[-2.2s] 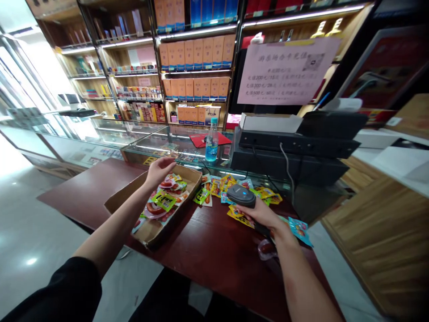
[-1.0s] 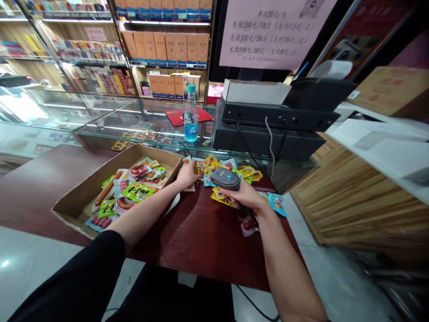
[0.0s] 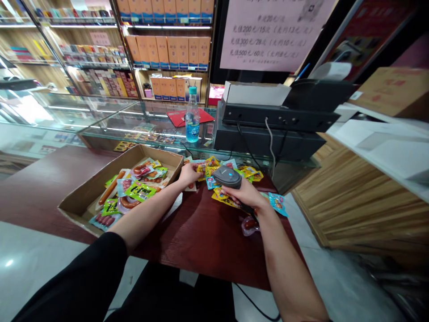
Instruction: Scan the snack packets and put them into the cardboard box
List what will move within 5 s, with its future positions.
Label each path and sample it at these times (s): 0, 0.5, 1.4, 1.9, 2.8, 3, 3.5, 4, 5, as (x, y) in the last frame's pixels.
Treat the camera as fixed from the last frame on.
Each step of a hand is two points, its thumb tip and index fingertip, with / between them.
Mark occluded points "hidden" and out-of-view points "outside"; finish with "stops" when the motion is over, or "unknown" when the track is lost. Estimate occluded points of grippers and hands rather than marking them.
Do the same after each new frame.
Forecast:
small yellow snack packet: (203, 170) (206, 171) (178, 169) (162, 168) stops
orange sausage in clear wrapper: (191, 186) (191, 186) (191, 186) (192, 177) (201, 176) (204, 178) (199, 180) (193, 182) (193, 182)
lime green snack packet: (183, 182) (183, 182) (183, 182) hidden hidden hidden (201, 180) (201, 177) (202, 172)
left hand: (202, 175)/(202, 171) (203, 178)/(203, 175) (160, 162)/(159, 155) (193, 185)/(191, 182) (204, 179)/(199, 175) (206, 183)/(201, 177) (202, 187)/(201, 181) (199, 180)/(197, 178) (196, 175)/(195, 173)
right hand: (221, 188)/(226, 192) (221, 186)/(224, 187) (220, 188)/(225, 193) (221, 187)/(224, 192) (219, 189)/(223, 191) (219, 189)/(221, 190) (220, 188)/(222, 190) (219, 192)/(218, 186) (218, 192)/(217, 187)

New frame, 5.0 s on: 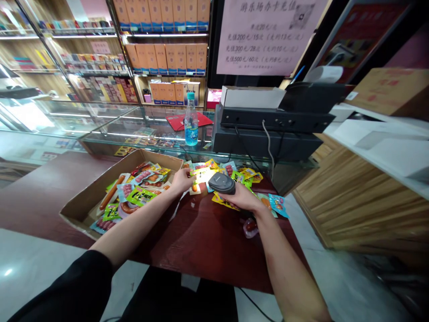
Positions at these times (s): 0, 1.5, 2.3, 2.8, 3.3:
gray handheld barcode scanner: (222, 183) (284, 227) (216, 207) (210, 212) (209, 206)
lime green snack packet: (202, 175) (132, 183) stops
yellow and red snack packet: hidden (247, 205) (198, 174) (199, 175) (192, 175)
left hand: (195, 178)/(195, 176) (233, 210)/(239, 203) (189, 194)/(193, 188) (189, 194)/(192, 190) (188, 190)/(189, 186)
right hand: (218, 195)/(217, 190) (262, 230)/(266, 242) (194, 217)/(203, 229) (190, 221)/(201, 219) (190, 215)/(200, 206)

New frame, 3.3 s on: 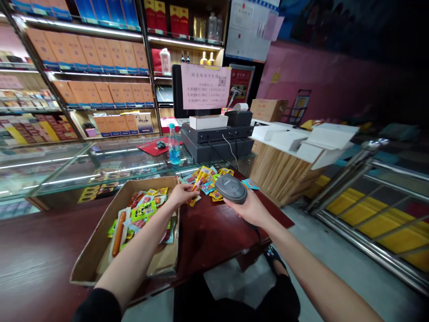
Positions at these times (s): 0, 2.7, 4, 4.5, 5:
gray handheld barcode scanner: (231, 189) (234, 202) (240, 206) (241, 207) (237, 208)
left hand: (202, 193)/(198, 192) (208, 204)/(205, 198) (196, 198)/(198, 198) (210, 190)/(208, 190) (211, 188)/(209, 186)
right hand: (224, 199)/(224, 194) (230, 213)/(229, 210) (237, 218)/(237, 215) (237, 219)/(236, 216) (234, 220)/(234, 218)

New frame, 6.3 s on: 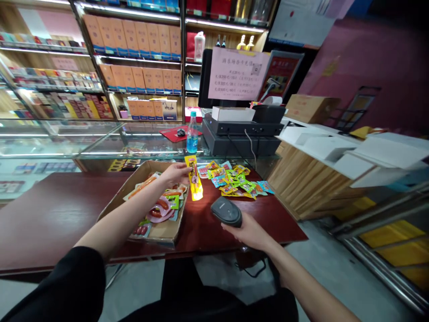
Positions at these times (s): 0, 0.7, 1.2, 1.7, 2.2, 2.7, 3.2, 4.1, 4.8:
gray handheld barcode scanner: (227, 212) (236, 208) (276, 213) (266, 211) (228, 203) (227, 205) (225, 208) (282, 227) (255, 213)
long yellow snack packet: (194, 177) (183, 177) (175, 177) stops
lime green snack packet: (216, 174) (216, 174) (232, 177) (226, 176) (202, 181) (197, 183) (160, 187) stops
long yellow snack packet: (231, 192) (231, 192) (231, 192) (231, 192) (231, 192) (231, 192) (231, 192) (239, 202) (220, 194)
left hand: (195, 168)/(194, 167) (203, 168)/(200, 169) (236, 179)/(229, 179) (230, 180)/(221, 177) (205, 178)/(203, 177) (198, 180)/(197, 180) (165, 173)/(161, 173) (232, 203)/(233, 199) (212, 195)/(212, 193)
right hand: (223, 224)/(221, 214) (232, 218)/(230, 212) (270, 221)/(269, 220) (260, 221)/(259, 219) (222, 215)/(222, 211) (221, 217)/(221, 212) (221, 219)/(221, 214) (275, 235)/(274, 237) (251, 223)/(252, 227)

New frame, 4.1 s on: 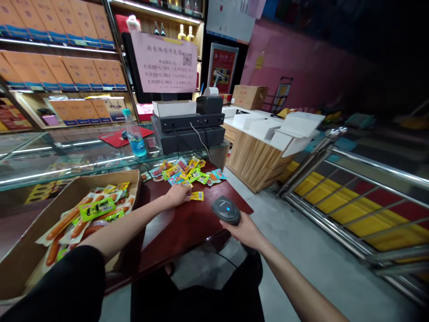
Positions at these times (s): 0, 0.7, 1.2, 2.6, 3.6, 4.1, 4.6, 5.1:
gray handheld barcode scanner: (227, 211) (205, 205) (208, 207) (201, 203) (192, 205) stops
long yellow snack packet: (195, 196) (176, 194) (178, 197) (165, 187) (154, 189) (156, 186) (159, 188) (158, 189)
left hand: (188, 199)/(189, 195) (166, 197)/(167, 194) (166, 198)/(166, 195) (147, 188)/(146, 184) (133, 193)/(134, 189) (138, 192)/(137, 187) stops
right hand: (221, 221)/(222, 222) (202, 216)/(205, 219) (204, 218)/(208, 221) (195, 216)/(196, 213) (187, 218)/(187, 214) stops

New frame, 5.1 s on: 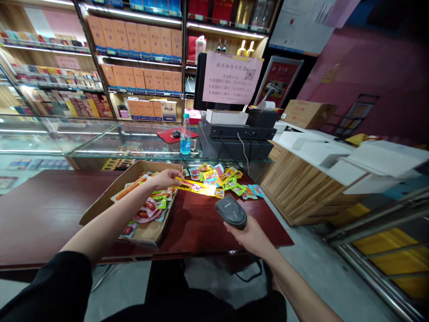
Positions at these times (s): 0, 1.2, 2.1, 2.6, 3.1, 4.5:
gray handheld barcode scanner: (231, 213) (249, 221) (245, 220) (245, 222) hidden (238, 222)
long yellow snack packet: (197, 187) (144, 181) stops
small yellow snack packet: (219, 193) (220, 192) (218, 196) (217, 192) (163, 186) (163, 186)
small blue snack packet: (212, 183) (212, 183) (212, 183) (212, 183) (212, 183) (208, 195)
left hand: (185, 185)/(184, 181) (214, 196)/(219, 190) (219, 197)/(217, 191) (220, 193)/(213, 186) (164, 167)/(160, 167) (212, 196)/(205, 191)
right hand: (225, 223)/(225, 220) (242, 232)/(244, 233) (240, 230)/(239, 228) (239, 231)/(238, 228) unknown

